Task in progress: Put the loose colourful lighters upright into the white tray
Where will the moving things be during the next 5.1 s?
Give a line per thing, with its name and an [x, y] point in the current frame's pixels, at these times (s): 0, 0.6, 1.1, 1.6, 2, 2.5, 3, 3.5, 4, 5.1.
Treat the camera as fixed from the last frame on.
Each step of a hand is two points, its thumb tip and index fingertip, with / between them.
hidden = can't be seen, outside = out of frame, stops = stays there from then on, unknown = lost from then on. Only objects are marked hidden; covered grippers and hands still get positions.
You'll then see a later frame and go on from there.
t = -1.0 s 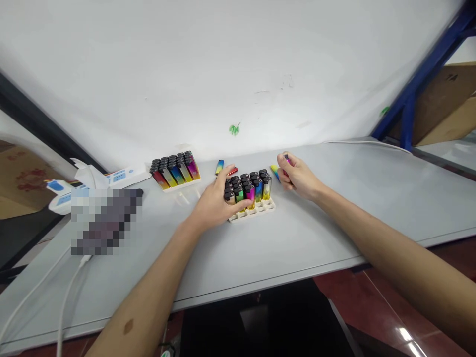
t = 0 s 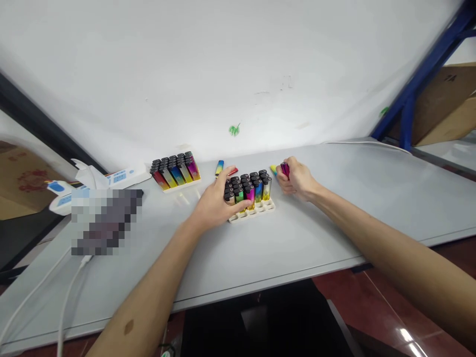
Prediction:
magenta and yellow lighter: [286, 171] [284, 171] [283, 174] [259, 194] stops
blue and yellow lighter: [274, 171] [274, 171] [274, 171] [274, 171] [274, 171] [274, 171] [295, 160] [287, 173] stops
left hand: [251, 202]/[236, 168] [252, 202]/[237, 168] [251, 202]/[238, 168] [251, 203]/[236, 168] [252, 202]/[237, 169] [251, 202]/[237, 169] [250, 202]/[237, 169] [250, 201]/[237, 169] [250, 201]/[238, 171] [207, 169]/[223, 166]
right hand: [280, 161]/[289, 174] [279, 159]/[286, 174] [278, 151]/[279, 172] [256, 195]/[263, 184] [253, 199]/[265, 192] [278, 176]/[290, 178] [292, 147]/[297, 150] [281, 150]/[289, 165] [289, 144]/[293, 172] [282, 152]/[283, 175]

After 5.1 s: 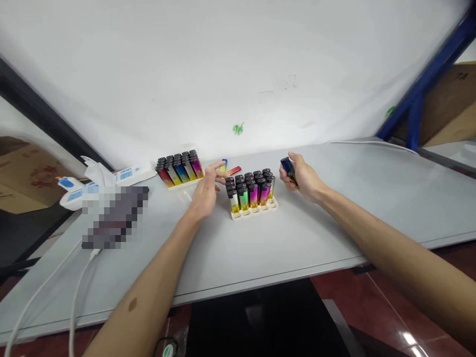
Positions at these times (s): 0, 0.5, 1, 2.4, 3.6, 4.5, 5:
blue and yellow lighter: [289, 170] [277, 184] [275, 190] stops
red and yellow lighter: [234, 172] [234, 172] [223, 189] [296, 163] [288, 171] [285, 172] [289, 174]
blue and yellow lighter: [224, 165] [224, 165] [224, 165] [224, 165] [216, 178] stops
right hand: [286, 151]/[287, 174] [279, 177]/[285, 184] [277, 189]/[280, 186] [290, 143]/[290, 159] [283, 154]/[286, 173] [281, 164]/[283, 175] [279, 156]/[278, 169]

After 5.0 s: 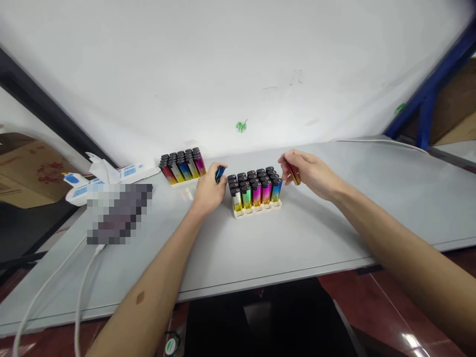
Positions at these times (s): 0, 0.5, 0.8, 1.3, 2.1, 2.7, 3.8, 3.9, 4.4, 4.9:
red and yellow lighter: [294, 173] [250, 198] [241, 210] [236, 205] stops
blue and yellow lighter: [219, 174] [220, 172] [219, 167] [230, 163] [275, 161] [293, 169] [294, 168] [294, 168] [292, 165] [268, 191]
left hand: [223, 178]/[227, 169] [227, 167]/[231, 164] [221, 171]/[224, 158] [223, 170]/[232, 160] [241, 170]/[245, 162] [250, 203]/[243, 167] [250, 207]/[248, 179] stops
right hand: [284, 153]/[282, 167] [255, 204]/[256, 193] [242, 218]/[245, 207] [247, 203]/[240, 195] [290, 153]/[291, 155] [289, 151]/[286, 165] [289, 155]/[297, 175] [289, 159]/[297, 175] [292, 148]/[285, 165] [273, 183]/[276, 178]

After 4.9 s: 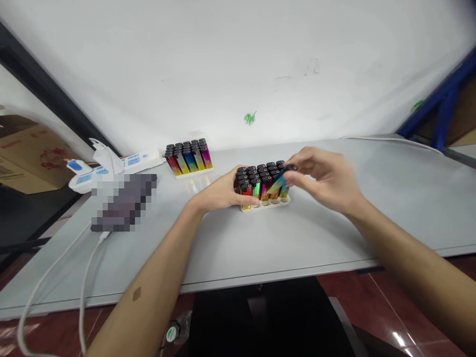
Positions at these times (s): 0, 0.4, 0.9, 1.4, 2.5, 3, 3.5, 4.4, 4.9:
magenta and yellow lighter: [276, 186] [276, 186] [276, 186] [276, 186] [273, 185] [267, 178] [263, 171] [264, 176] [264, 175]
blue and yellow lighter: [285, 189] [285, 189] [285, 189] [285, 189] [285, 183] [277, 177] [272, 170] [273, 175] [273, 174]
red and yellow lighter: [246, 196] [246, 196] [246, 196] [246, 196] [243, 193] [239, 185] [237, 177] stops
blue and yellow lighter: [277, 184] [261, 192] [256, 195] [255, 193] [254, 193] [248, 184] [245, 177] stops
white lighter tray: [265, 200] [265, 200] [265, 200] [265, 200] [263, 199] [257, 191] [254, 184] stops
left hand: [258, 204]/[254, 175] [259, 205]/[254, 177] [261, 206]/[254, 167] [262, 200]/[253, 174] [259, 209]/[247, 168] [251, 201]/[242, 171] [247, 190]/[238, 178] [247, 195]/[237, 174] [247, 195]/[237, 177]
right hand: [285, 176]/[287, 171] [261, 197]/[265, 188] [261, 193]/[260, 193] [268, 181]/[269, 154] [275, 198]/[267, 163] [274, 199]/[272, 178] [273, 188]/[273, 177] [268, 193]/[267, 171] [270, 193]/[268, 173]

